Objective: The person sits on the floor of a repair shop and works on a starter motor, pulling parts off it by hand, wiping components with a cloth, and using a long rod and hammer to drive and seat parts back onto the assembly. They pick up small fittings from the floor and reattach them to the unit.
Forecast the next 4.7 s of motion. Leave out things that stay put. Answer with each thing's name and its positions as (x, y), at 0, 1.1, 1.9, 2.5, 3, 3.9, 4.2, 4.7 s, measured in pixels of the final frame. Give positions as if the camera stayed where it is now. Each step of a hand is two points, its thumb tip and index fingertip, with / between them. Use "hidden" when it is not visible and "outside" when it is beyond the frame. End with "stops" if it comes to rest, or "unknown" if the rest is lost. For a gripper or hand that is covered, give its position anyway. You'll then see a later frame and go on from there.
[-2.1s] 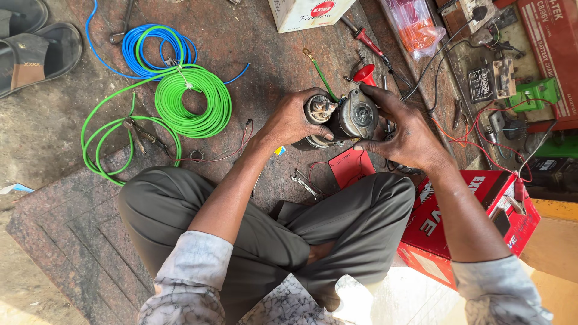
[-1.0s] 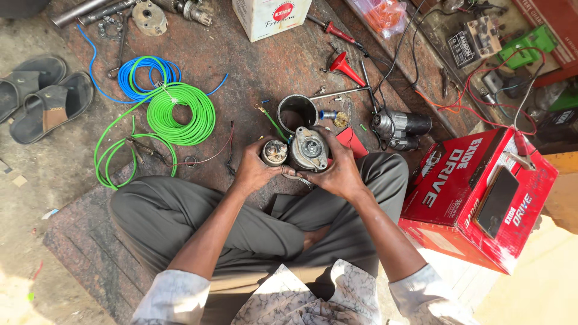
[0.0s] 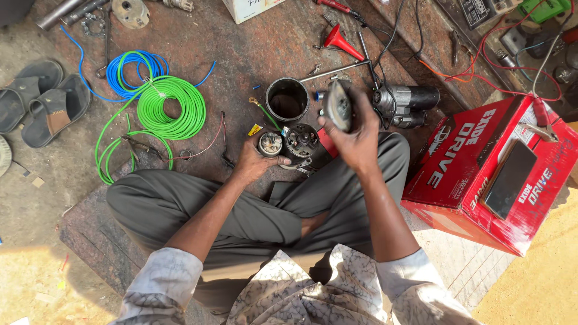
round metal end cap: (339, 106) (302, 140) (306, 144) (303, 144) (300, 143) (303, 144) (303, 145) (300, 149)
left hand: (289, 164)/(279, 140) (285, 165)/(277, 141) (290, 165)/(278, 135) (289, 163)/(276, 136) (286, 163)/(274, 135) (289, 168)/(295, 136) (303, 174)/(302, 135) (302, 172)/(300, 136)
right hand: (319, 120)/(342, 88) (292, 164)/(299, 119) (307, 134)/(307, 128) (309, 137)/(308, 131) (308, 141)/(305, 133) (298, 168)/(319, 131) (298, 168)/(320, 130) (308, 148)/(306, 139)

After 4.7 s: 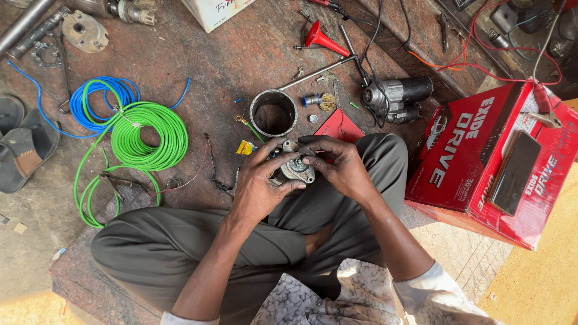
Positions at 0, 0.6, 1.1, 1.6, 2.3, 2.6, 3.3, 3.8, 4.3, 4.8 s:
starter motor with green lead: (284, 172) (287, 164) (282, 169) (278, 162) (281, 160) (285, 162) (286, 163) (285, 164) (281, 162) (262, 159)
round metal end cap: (297, 165) (296, 154) (286, 156) (281, 150) (283, 154) (286, 156) (285, 157) (286, 158) (289, 157) (281, 163)
small steel wrench: hidden hidden (297, 157) (298, 160) (315, 149) (326, 146) (300, 155) (320, 149) (317, 153) (314, 157)
left hand: (303, 190)/(295, 152) (304, 181)/(295, 145) (290, 179)/(283, 147) (284, 171)/(281, 139) (288, 161)/(284, 149) (291, 163)/(285, 153) (292, 165)/(283, 154) (290, 166)/(282, 157) (288, 167)/(277, 150) (207, 142)/(227, 133)
right hand: (305, 162)/(303, 152) (304, 148)/(303, 141) (297, 169)/(297, 163) (300, 183)/(300, 172) (331, 166)/(323, 174) (334, 168)/(323, 174) (327, 171)/(322, 180) (328, 170)/(321, 176) (280, 189)/(304, 142) (272, 188)/(294, 140)

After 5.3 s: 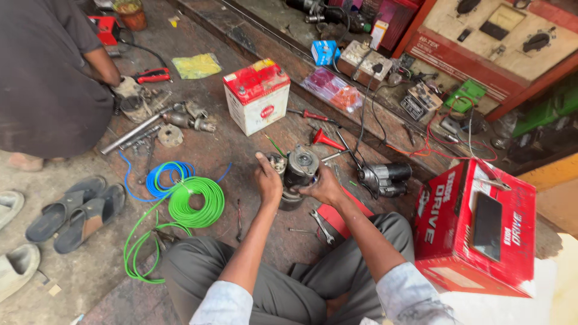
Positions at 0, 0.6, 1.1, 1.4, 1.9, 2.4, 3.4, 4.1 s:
left hand: (259, 151)/(272, 158) (279, 161)/(279, 155) (294, 185)/(283, 165) (296, 188)/(285, 166) (294, 187)/(287, 166) (284, 188)/(278, 159) (283, 185)/(275, 162) (325, 230)/(307, 192)
right hand: (293, 189)/(301, 154) (292, 191)/(309, 146) (304, 183)/(297, 141) (309, 179)/(292, 144) (305, 184)/(296, 144) (303, 199)/(311, 161) (291, 193)/(304, 162) (338, 164)/(317, 161)

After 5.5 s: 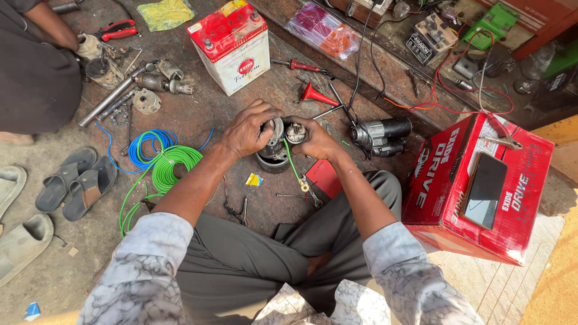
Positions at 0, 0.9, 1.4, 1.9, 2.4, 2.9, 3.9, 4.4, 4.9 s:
hammer with steel pipe handle: (107, 101) (107, 101) (107, 101) (107, 101) (107, 101) (119, 101) (310, 135) (307, 151) (306, 147)
left hand: (270, 127)/(280, 114) (274, 168)/(261, 122) (260, 152)/(261, 101) (265, 152)/(228, 115) (175, 130)/(155, 119) (102, 117)/(92, 108) (271, 194)/(262, 177) (280, 152)/(261, 108) (283, 153)/(264, 108)
right hand: (292, 154)/(281, 125) (295, 184)/(291, 160) (306, 172)/(307, 154) (312, 166)/(317, 150) (322, 170)/(322, 158) (332, 180)/(333, 168) (290, 149)/(294, 141) (316, 163)/(309, 134) (315, 165)/(308, 136)

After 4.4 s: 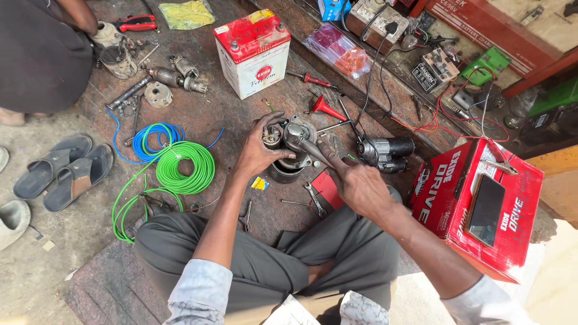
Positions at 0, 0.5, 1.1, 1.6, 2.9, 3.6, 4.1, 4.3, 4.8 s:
hammer with steel pipe handle: (325, 157) (326, 153) (351, 144) (327, 141) (348, 148) (320, 191) (319, 198) (317, 182) (310, 180)
left hand: (294, 158)/(280, 113) (298, 159)/(283, 113) (299, 153)/(283, 110) (299, 159)/(276, 105) (288, 165)/(265, 111) (281, 165)/(261, 126) (246, 181)/(236, 165) (257, 206)/(249, 195) (269, 178)/(250, 151)
right hand: (332, 170)/(327, 142) (332, 172)/(328, 143) (353, 168)/(361, 136) (336, 158)/(331, 128) (352, 169)/(355, 139) (318, 184)/(322, 173) (322, 182)/(325, 182) (318, 176)/(317, 177) (297, 209)/(299, 183)

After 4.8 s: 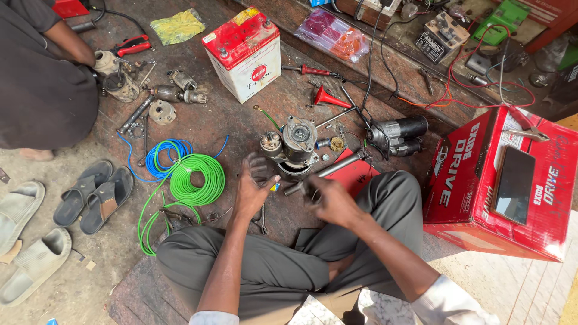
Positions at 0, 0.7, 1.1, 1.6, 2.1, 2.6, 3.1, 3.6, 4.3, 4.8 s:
hammer with steel pipe handle: (326, 171) (326, 171) (326, 171) (326, 171) (326, 171) (326, 171) (326, 171) (326, 171) (316, 177) (327, 170)
long thin bolt: hidden hidden (348, 97) hidden hidden hidden hidden hidden hidden (298, 233)
left hand: (278, 178)/(255, 154) (307, 160)/(259, 126) (281, 177)/(253, 135) (266, 167)/(250, 138) (264, 171)/(252, 140) (267, 173)/(247, 152) (258, 155)/(238, 136) (293, 154)/(289, 108) (295, 155)/(297, 119) (302, 156)/(285, 108)
right hand: (310, 206)/(308, 179) (306, 146)/(301, 127) (343, 109)/(352, 79) (328, 180)/(329, 165) (352, 159)/(356, 150) (343, 161)/(346, 149) (342, 146)/(342, 146) (300, 156)/(298, 104) (335, 154)/(330, 148) (334, 153)/(350, 161)

